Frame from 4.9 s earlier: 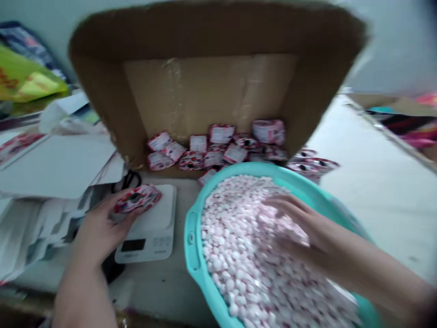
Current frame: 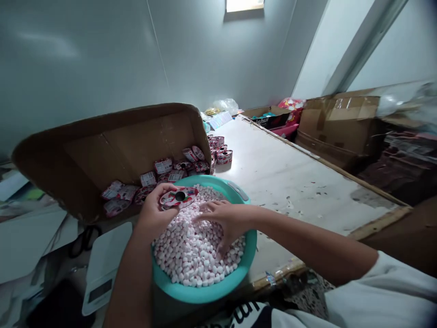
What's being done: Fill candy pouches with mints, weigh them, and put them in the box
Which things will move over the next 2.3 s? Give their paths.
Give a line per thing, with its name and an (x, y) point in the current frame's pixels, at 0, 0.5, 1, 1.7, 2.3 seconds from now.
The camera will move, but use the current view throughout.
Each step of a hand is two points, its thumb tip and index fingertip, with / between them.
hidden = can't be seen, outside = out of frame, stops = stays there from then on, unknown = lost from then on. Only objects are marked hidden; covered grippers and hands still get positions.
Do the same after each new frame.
pink and white candy pouch: (179, 197) (175, 203) (175, 208) stops
handful of pink and white mints: hidden (203, 211) (184, 199) (184, 201) (183, 205)
left hand: (176, 207)/(174, 192) (176, 215)/(177, 197) (177, 217)/(182, 199) stops
right hand: (224, 264)/(193, 221) (207, 222)/(198, 209) (186, 209)/(180, 202) (181, 209)/(171, 200) (213, 251)/(202, 216)

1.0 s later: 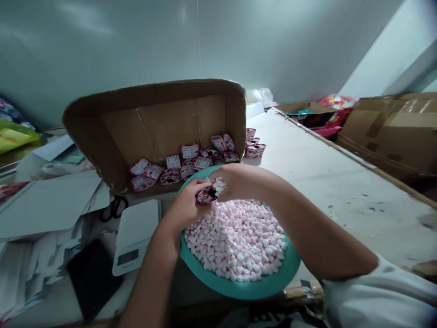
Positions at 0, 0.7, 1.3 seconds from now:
right hand: (222, 197)/(214, 188) (219, 196)/(208, 184) (245, 246)/(231, 207)

